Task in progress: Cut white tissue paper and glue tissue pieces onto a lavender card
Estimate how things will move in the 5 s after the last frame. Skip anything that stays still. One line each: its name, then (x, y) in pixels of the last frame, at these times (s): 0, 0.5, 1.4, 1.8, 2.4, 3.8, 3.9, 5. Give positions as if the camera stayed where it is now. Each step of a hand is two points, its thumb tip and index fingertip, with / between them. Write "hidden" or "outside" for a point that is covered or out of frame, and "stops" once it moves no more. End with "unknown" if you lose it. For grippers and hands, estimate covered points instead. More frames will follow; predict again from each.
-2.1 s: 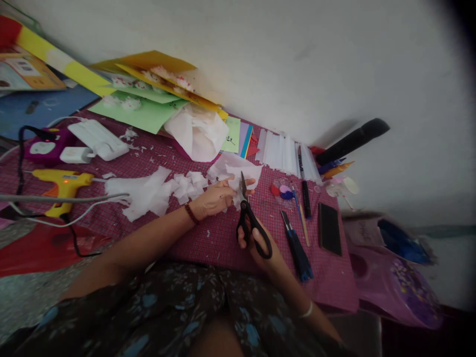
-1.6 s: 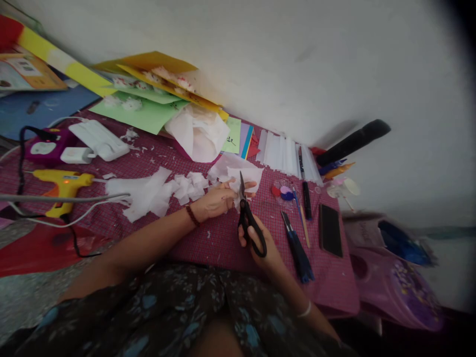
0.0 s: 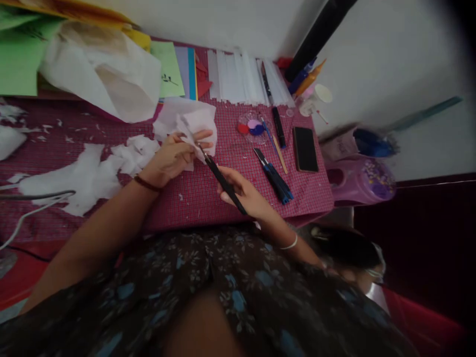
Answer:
black-handled scissors: (216, 172) (235, 180) (258, 198) (248, 194) (250, 197) (279, 185) (266, 192) (246, 180)
white tissue paper strip: (195, 131) (190, 122) (230, 136) (228, 157) (228, 157) (236, 151) (230, 144) (196, 197)
left hand: (199, 146)/(198, 138) (172, 117)/(180, 106) (222, 143)/(228, 133) (222, 180)/(216, 186) (198, 182)/(202, 179) (220, 157)/(219, 159) (212, 145)/(210, 150) (190, 210)/(189, 206)
right hand: (218, 194)/(212, 172) (245, 191)/(239, 173) (270, 211)/(265, 192) (261, 206)/(254, 188) (260, 208)/(256, 191) (286, 203)/(287, 185) (275, 206)/(273, 190) (210, 211)/(201, 201)

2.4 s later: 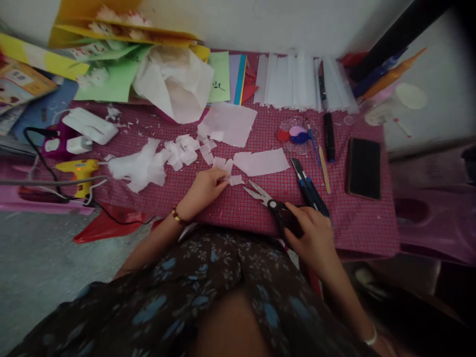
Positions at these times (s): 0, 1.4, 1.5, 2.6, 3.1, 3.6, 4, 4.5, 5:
black-handled scissors: (277, 209) (316, 203) (296, 208) (275, 190) stops
white tissue paper strip: (261, 163) (269, 158) (265, 149) (221, 196) (220, 194) stops
left hand: (226, 182)/(230, 180) (252, 161)/(251, 163) (246, 149)/(243, 153) (214, 207)/(214, 203) (195, 198)/(198, 197) (202, 207)/(199, 187) (200, 194)/(198, 202) (202, 190)/(196, 196) (202, 192)/(195, 198)
right hand: (287, 223)/(285, 204) (320, 227)/(326, 206) (306, 227)/(306, 207) (232, 213)/(225, 201) (245, 199)/(243, 202) (244, 193)/(245, 199) (246, 194)/(248, 202) stops

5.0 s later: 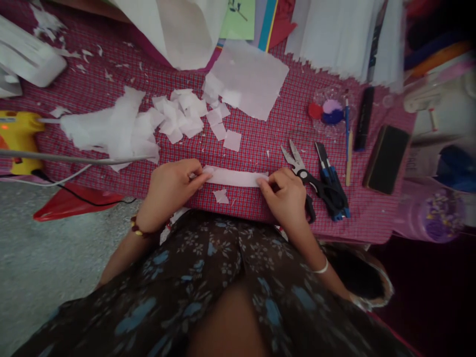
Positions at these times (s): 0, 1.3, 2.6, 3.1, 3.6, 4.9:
black-handled scissors: (306, 179) (306, 179) (293, 168) (275, 149) (280, 142) (280, 144)
white tissue paper strip: (235, 178) (259, 177) (228, 82) (224, 74) (244, 93) (244, 89)
left hand: (209, 176)/(200, 183) (246, 188)/(262, 164) (221, 60)/(239, 50) (220, 47)/(244, 42) (245, 66)/(267, 68) (265, 122)/(265, 109)
right hand: (261, 178)/(268, 190) (290, 178)/(287, 185) (317, 192)/(281, 170) (302, 169)/(273, 155) (309, 160)/(272, 154) (312, 158)/(273, 158)

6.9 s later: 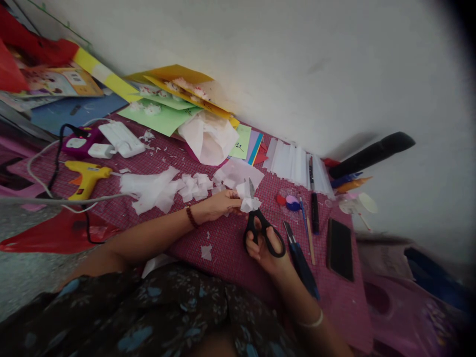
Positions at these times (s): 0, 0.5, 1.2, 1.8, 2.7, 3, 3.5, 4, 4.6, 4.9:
black-handled scissors: (257, 214) (260, 215) (226, 232) (221, 232) (225, 231) (229, 229) (232, 225) (231, 234) (227, 227) (229, 226)
white tissue paper strip: (246, 196) (238, 192) (199, 211) (188, 221) (192, 217) (197, 211) (192, 202) (195, 206) (196, 209) (198, 203)
left hand: (254, 208)/(246, 210) (240, 188)/(240, 183) (206, 216)/(218, 186) (203, 212)/(202, 217) (204, 211)/(204, 212) (209, 203)/(208, 204) (195, 203)/(190, 202) (201, 203)/(198, 202) (206, 201)/(203, 207) (196, 211)/(194, 211)
right hand: (268, 227)/(253, 222) (272, 232)/(254, 222) (227, 254)/(223, 230) (218, 258)/(220, 224) (221, 252)/(222, 224) (225, 244)/(224, 223) (224, 239)/(226, 218) (228, 255)/(225, 230) (223, 243)/(223, 227) (226, 245)/(226, 224)

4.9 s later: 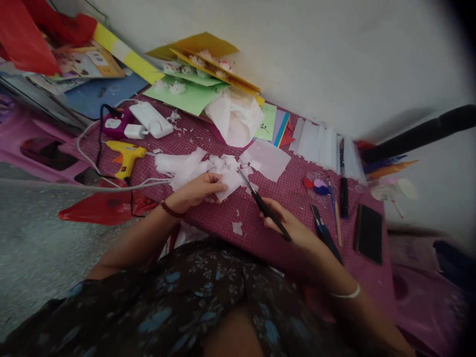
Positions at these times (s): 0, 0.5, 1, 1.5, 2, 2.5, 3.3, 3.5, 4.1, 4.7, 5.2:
black-handled scissors: (262, 204) (257, 210) (257, 204) (260, 216) (253, 213) (282, 228) (296, 226) (294, 225) (293, 220) (295, 218) (298, 215)
white tissue paper strip: (230, 182) (233, 186) (235, 183) (230, 179) (228, 188) (209, 171) hidden hidden hidden hidden hidden
jagged white tissue scrap: (237, 228) (237, 228) (237, 228) (237, 228) (237, 228) (237, 228) (243, 229) (244, 228) (188, 127) stops
left hand: (229, 189)/(226, 190) (234, 188)/(232, 190) (236, 190)/(233, 189) (230, 184)/(226, 185) (231, 191)/(226, 193) (212, 174)/(208, 178) (239, 224)/(240, 227) (242, 227)/(241, 231) (182, 124)/(185, 126) (231, 186)/(245, 186) (240, 176)/(242, 180)
right hand: (262, 220)/(256, 203) (263, 226)/(252, 210) (262, 217)/(255, 211) (261, 232)/(252, 212) (252, 225)/(248, 212) (286, 244)/(284, 222) (296, 241)/(302, 221) (297, 241)/(300, 223) (294, 232)/(299, 216) (270, 210)/(265, 199) (243, 193)/(244, 192)

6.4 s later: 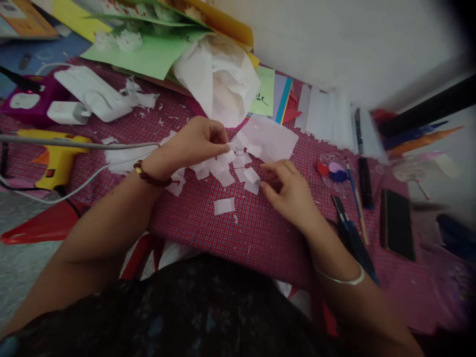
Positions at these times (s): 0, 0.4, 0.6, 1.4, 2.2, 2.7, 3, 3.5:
small white tissue rectangle: (251, 176) (256, 172) (262, 168) (272, 162) (252, 184) (251, 189) (252, 186) (250, 185)
small white tissue piece: hidden hidden hidden (249, 157) (228, 154) (227, 150) (229, 141) (230, 128)
left hand: (227, 149)/(223, 151) (240, 178)/(230, 183) (246, 170)/(245, 173) (241, 156)/(231, 166) (220, 156)/(231, 154) (219, 146)/(232, 143) (223, 136)/(228, 137) (223, 116)/(225, 130)
right hand: (263, 183)/(256, 170) (263, 174)/(261, 178) (269, 170)/(269, 174) (276, 166)/(277, 171) (263, 188)/(248, 191) (262, 187)/(248, 188) (260, 185)/(248, 186) (257, 187)/(249, 189)

